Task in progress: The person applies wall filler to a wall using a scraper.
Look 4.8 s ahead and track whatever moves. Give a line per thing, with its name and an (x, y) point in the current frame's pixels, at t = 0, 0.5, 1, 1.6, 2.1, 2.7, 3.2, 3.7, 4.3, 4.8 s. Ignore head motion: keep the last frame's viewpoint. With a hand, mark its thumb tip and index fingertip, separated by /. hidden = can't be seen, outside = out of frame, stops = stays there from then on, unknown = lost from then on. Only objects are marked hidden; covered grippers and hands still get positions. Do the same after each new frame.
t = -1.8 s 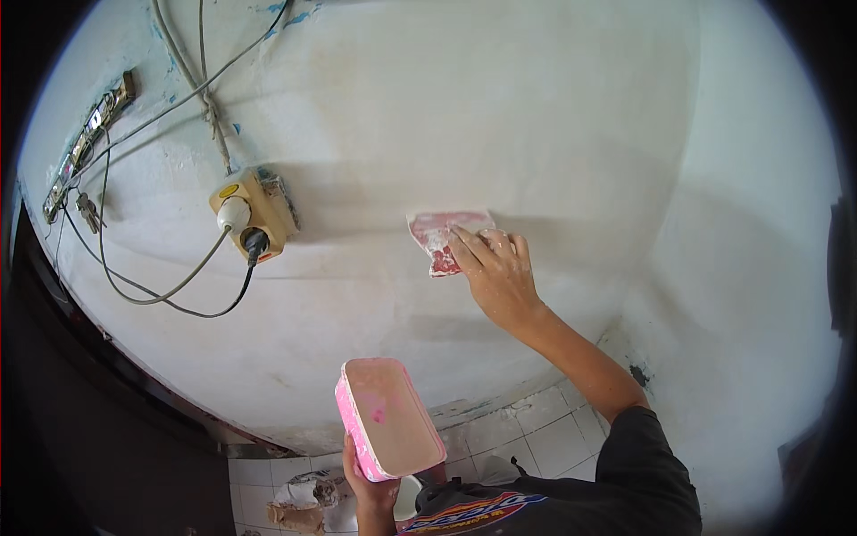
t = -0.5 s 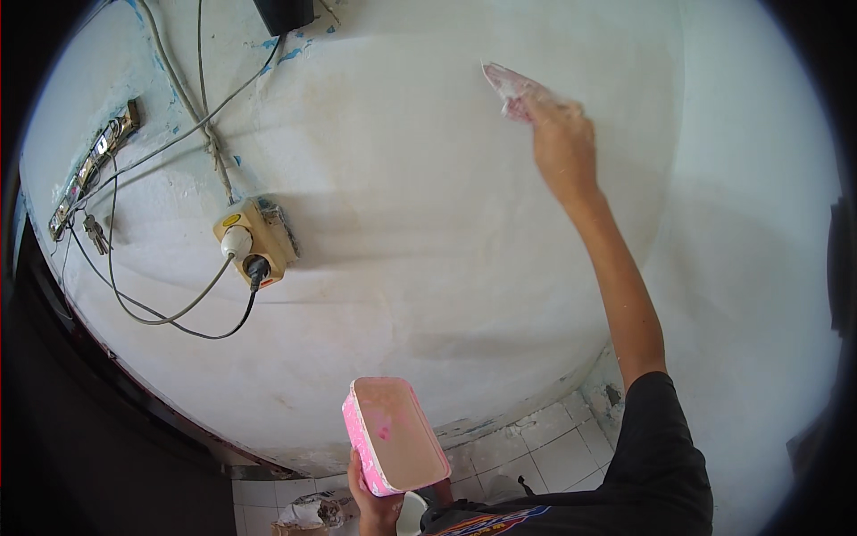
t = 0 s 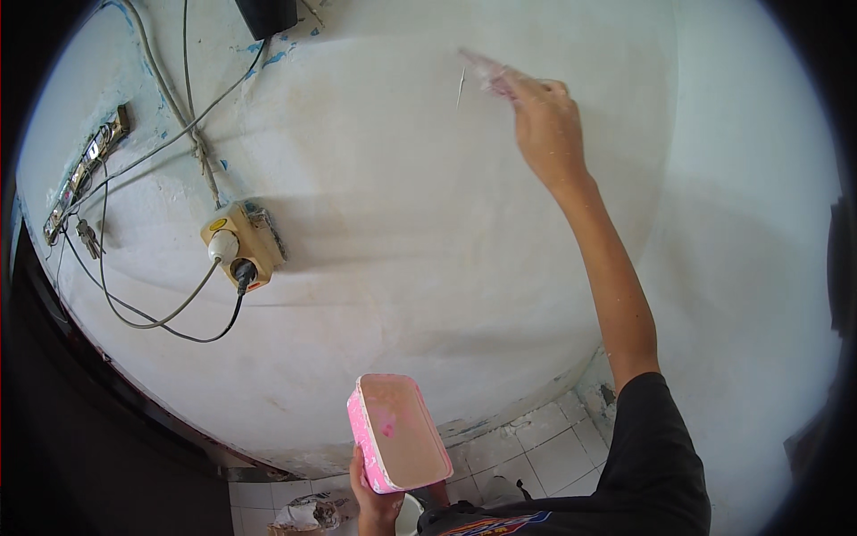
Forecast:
pink plastic tub: (399, 433) (394, 442) (430, 425) (452, 432) (473, 426) (475, 425) (483, 374) (496, 378) (490, 394) (499, 395)
red plastic scraper: (493, 75) (524, 71) (520, 78) (541, 150) (530, 109) (563, 192) (549, 291) (529, 340) (537, 317) (539, 320)
left hand: (353, 450)/(376, 432) (348, 463)/(368, 441) (387, 451)/(406, 428) (415, 465)/(425, 439) (438, 457)/(445, 431) (434, 458)/(447, 430) (446, 423)/(449, 389) (470, 421)/(470, 392) (457, 436)/(460, 406) (471, 403)/(471, 388)
right hand: (518, 109)/(504, 82) (550, 103)/(534, 78) (551, 105)/(534, 75) (558, 172)/(549, 153) (549, 134)/(538, 111) (579, 195)/(566, 191) (567, 314)/(557, 300) (536, 361)/(530, 337) (553, 315)/(549, 307) (550, 300)/(540, 289)

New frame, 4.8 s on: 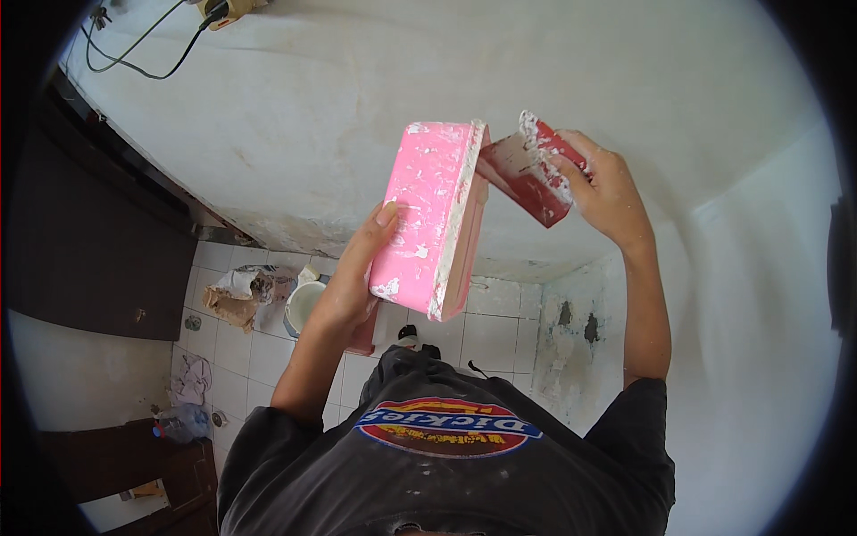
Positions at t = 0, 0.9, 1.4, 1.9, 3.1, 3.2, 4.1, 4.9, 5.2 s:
pink plastic tub: (430, 218) (414, 203) (426, 189) (426, 192) (405, 202) (402, 204) (407, 199) (400, 200) (394, 194)
red plastic scraper: (533, 167) (499, 248) (732, 55) (632, 16) outside outside (646, 57) (611, 59) outside
left hand: (385, 205)/(409, 195) (370, 199)/(396, 192) (365, 188)/(404, 177) (365, 187)/(405, 181) (346, 208)/(378, 193) (344, 209)/(375, 193) (348, 195)/(386, 186) (344, 198)/(379, 191) (334, 196)/(372, 185)
right hand: (558, 153)/(556, 136) (516, 236)/(497, 222) (735, 83)/(735, 69) (661, 54)/(661, 30) (659, 3)/outside (636, 13)/outside (661, 97)/(665, 68) (620, 98)/(628, 71) (657, 37)/(664, 6)

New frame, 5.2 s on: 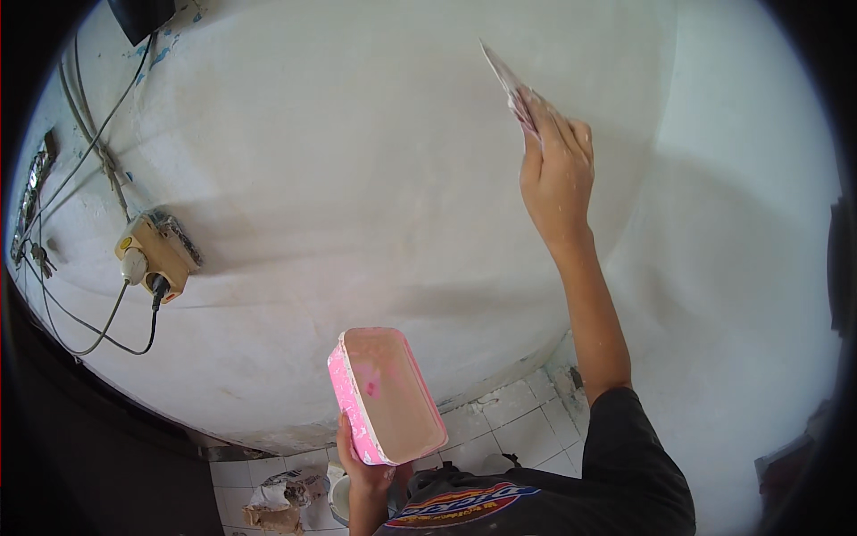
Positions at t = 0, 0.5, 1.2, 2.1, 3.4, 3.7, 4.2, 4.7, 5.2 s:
pink plastic tub: (387, 395) (388, 394) (389, 392) (414, 368) (514, 366) (511, 359) (509, 358) (505, 358) (501, 371)
red plastic scraper: (514, 94) (497, 114) (497, 113) (500, 294) (557, 304) (551, 333) (549, 351) (549, 374) (549, 376)
right hand: (523, 151)/(516, 116) (517, 166)/(508, 131) (519, 152)/(509, 118) (509, 320)/(500, 309) (570, 292)/(561, 279) (559, 317)/(548, 309) (555, 335)/(544, 329) (553, 359)/(534, 356) (555, 356)/(536, 356)

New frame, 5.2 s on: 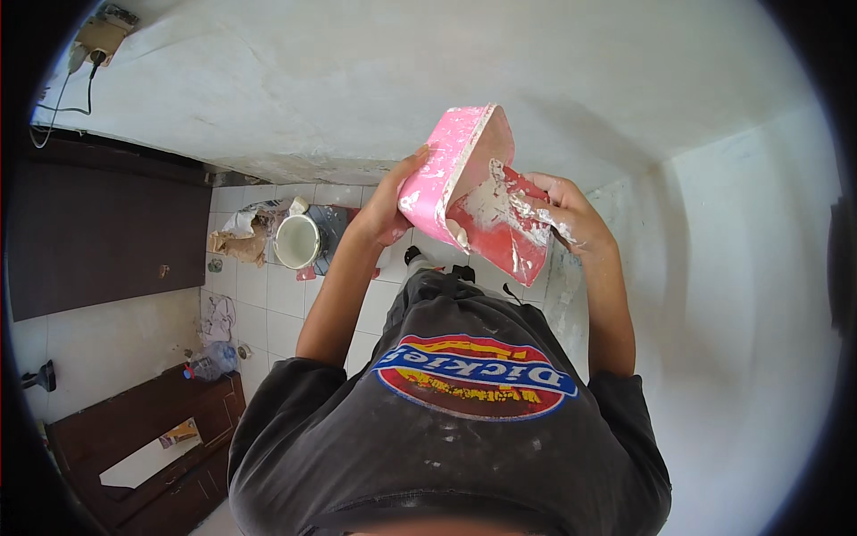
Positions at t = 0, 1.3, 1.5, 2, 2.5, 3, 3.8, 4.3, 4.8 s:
pink plastic tub: (455, 174) (369, 150) (341, 152) (316, 157) (314, 165) (323, 160) (312, 168) (279, 167) (268, 163)
red plastic scraper: (502, 220) hidden outside hidden hidden hidden hidden hidden hidden
left hand: (425, 152)/(440, 149) (299, 164)/(347, 138) (279, 163)/(325, 137) (260, 166)/(302, 144) (259, 171)/(301, 149) (264, 172)/(306, 147) (262, 193)/(295, 163) (239, 192)/(263, 165) (230, 188)/(253, 162)

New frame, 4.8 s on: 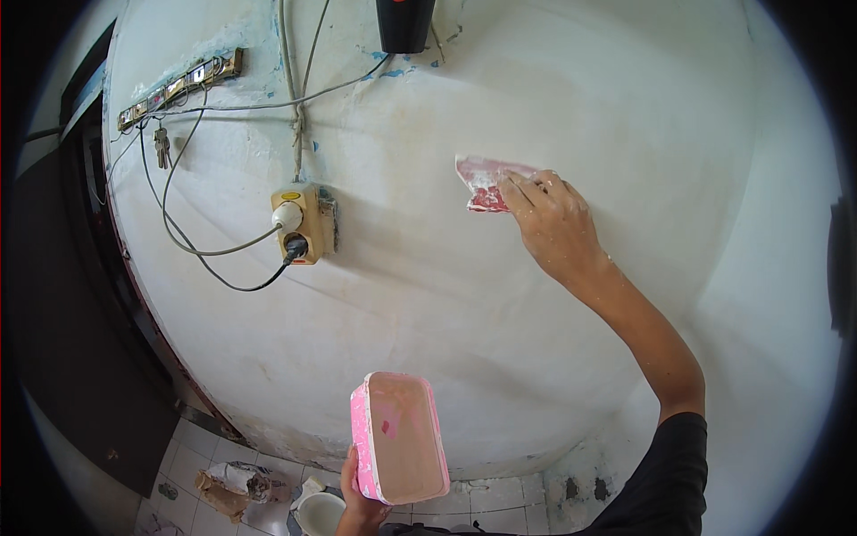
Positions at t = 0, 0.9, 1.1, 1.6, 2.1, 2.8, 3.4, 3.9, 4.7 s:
pink plastic tub: (399, 438) (392, 453) (389, 455) (362, 474) (358, 510) (276, 492) (208, 475) (210, 480) hidden
red plastic scraper: (493, 182) (473, 166) (439, 268) (445, 420) (422, 466) (419, 404) (322, 372) (358, 378) (391, 361)
left hand: (352, 450)/(377, 434) (348, 467)/(370, 450) (343, 469)/(367, 451) (312, 494)/(342, 472) (312, 529)/(337, 509) (229, 489)/(258, 473) (171, 461)/(195, 454) (169, 463)/(192, 456) unknown
right hand: (523, 194)/(511, 171) (501, 186)/(487, 163) (470, 287)/(460, 269) (468, 430)/(460, 414) (447, 478)/(439, 462) (429, 417)/(427, 405) (337, 397)/(343, 374) (357, 400)/(369, 381) (378, 384)/(394, 363)

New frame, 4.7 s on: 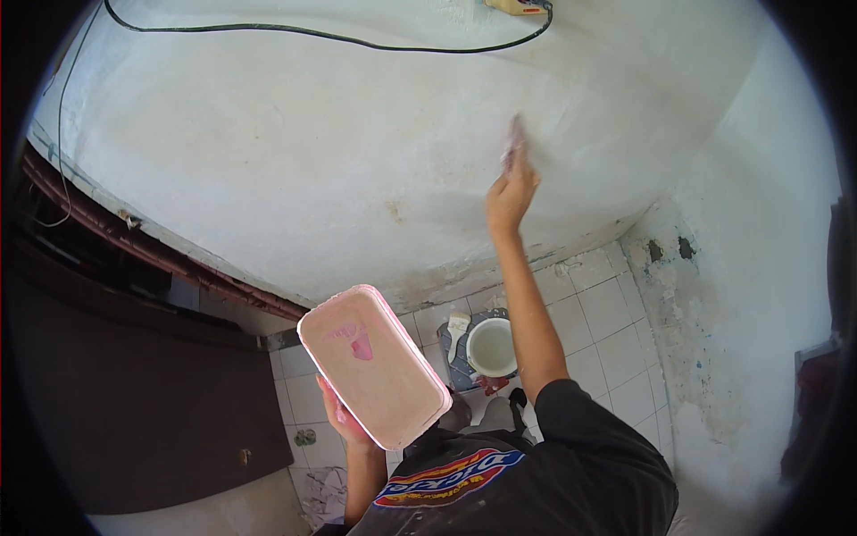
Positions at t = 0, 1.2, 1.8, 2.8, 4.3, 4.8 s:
pink plastic tub: hidden (339, 367) (348, 419) (244, 389) (239, 384) (238, 383)
red plastic scraper: (514, 145) (419, 264) (421, 210) (332, 190) (314, 181) (286, 201)
right hand: (508, 174)/(519, 145) (436, 272)/(431, 260) (426, 215)/(420, 207) (333, 213)/(340, 187) (323, 204)/(327, 177) (300, 220)/(301, 199)

